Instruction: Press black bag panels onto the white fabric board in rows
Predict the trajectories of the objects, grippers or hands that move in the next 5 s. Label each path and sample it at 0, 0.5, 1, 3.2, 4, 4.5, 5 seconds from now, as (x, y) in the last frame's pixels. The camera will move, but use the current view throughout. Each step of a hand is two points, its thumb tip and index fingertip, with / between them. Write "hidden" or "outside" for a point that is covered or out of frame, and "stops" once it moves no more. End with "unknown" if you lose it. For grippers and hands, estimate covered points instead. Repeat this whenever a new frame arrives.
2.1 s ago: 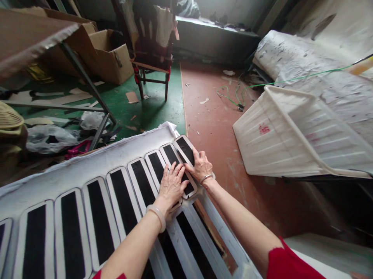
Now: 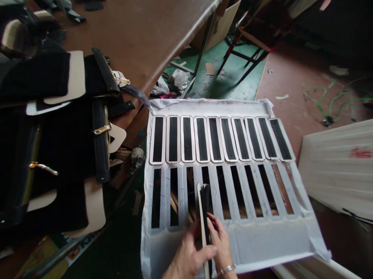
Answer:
black pouch with beige-rimmed base: (204, 221) (206, 225) (204, 223) (154, 204) (155, 201) stops
left hand: (211, 251)/(209, 222) (213, 254)/(196, 225) (146, 212)/(143, 204) unknown

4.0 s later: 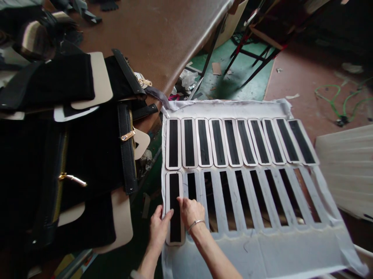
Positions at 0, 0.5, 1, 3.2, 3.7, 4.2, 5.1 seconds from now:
black pouch with white-rimmed base: (58, 81) (58, 81) (58, 81) hidden (247, 238) (231, 212) (213, 201)
left hand: (172, 209)/(169, 209) (166, 219)/(157, 207) unknown
right hand: (180, 197)/(182, 206) (166, 198)/(172, 210) (49, 148)/(78, 123) unknown

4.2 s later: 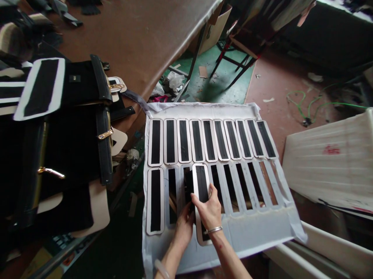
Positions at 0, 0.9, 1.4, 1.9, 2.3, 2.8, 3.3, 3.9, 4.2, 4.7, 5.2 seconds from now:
black pouch with white-rimmed base: (201, 200) (189, 192) stops
black zippered pouch with beige base: (67, 213) (67, 213) (67, 213) (67, 213) (67, 213) (67, 213) (67, 213) (46, 218) (89, 231) (191, 251) (223, 229)
right hand: (194, 194)/(210, 183) (185, 190)/(198, 182) (185, 190)/(199, 183) (188, 188)/(199, 181) (190, 185)/(199, 179) (192, 197)/(194, 187) (115, 198)/(123, 192) (29, 228)/(50, 195) (105, 248)/(120, 209) (223, 227)/(201, 207) (227, 248)/(234, 218)

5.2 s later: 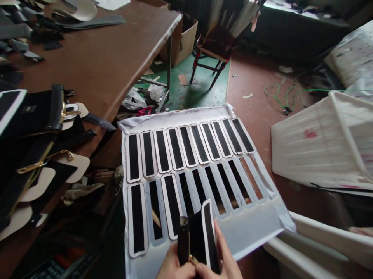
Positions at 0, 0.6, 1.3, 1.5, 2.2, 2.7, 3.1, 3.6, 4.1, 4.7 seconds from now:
black zippered pouch with beige base: (199, 236) (196, 202) (189, 195) (186, 195) stops
black pouch with label and pale-rimmed base: (26, 111) (26, 111) (26, 111) (26, 111) (26, 111) (26, 111) (28, 114) (36, 147) (207, 191) (215, 188)
left hand: (193, 264)/(198, 248) (189, 210)/(191, 198) (176, 207)/(179, 197) (178, 202)/(184, 190) (122, 210)/(124, 196) outside outside outside (156, 192)/(159, 182) (193, 215)/(199, 197)
right hand: (201, 256)/(213, 221) (193, 201)/(205, 184) (183, 197)/(194, 183) (184, 197)/(192, 184) (176, 197)/(178, 192) (31, 170)/(50, 161) (33, 115)/(49, 120) outside (215, 206)/(219, 179) (217, 197)/(229, 183)

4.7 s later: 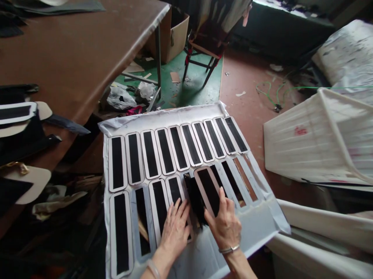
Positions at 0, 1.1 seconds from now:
black pouch with label and pale-rimmed base: (206, 194) (193, 192)
left hand: (183, 225)/(190, 204) (182, 208)/(190, 194)
right hand: (208, 205)/(222, 189) (194, 203)/(199, 187)

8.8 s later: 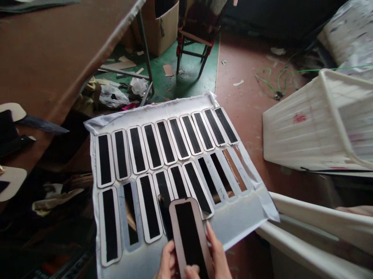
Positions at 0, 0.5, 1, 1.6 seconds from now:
black pouch with beige-rimmed base: hidden (243, 205) (227, 175) (213, 174)

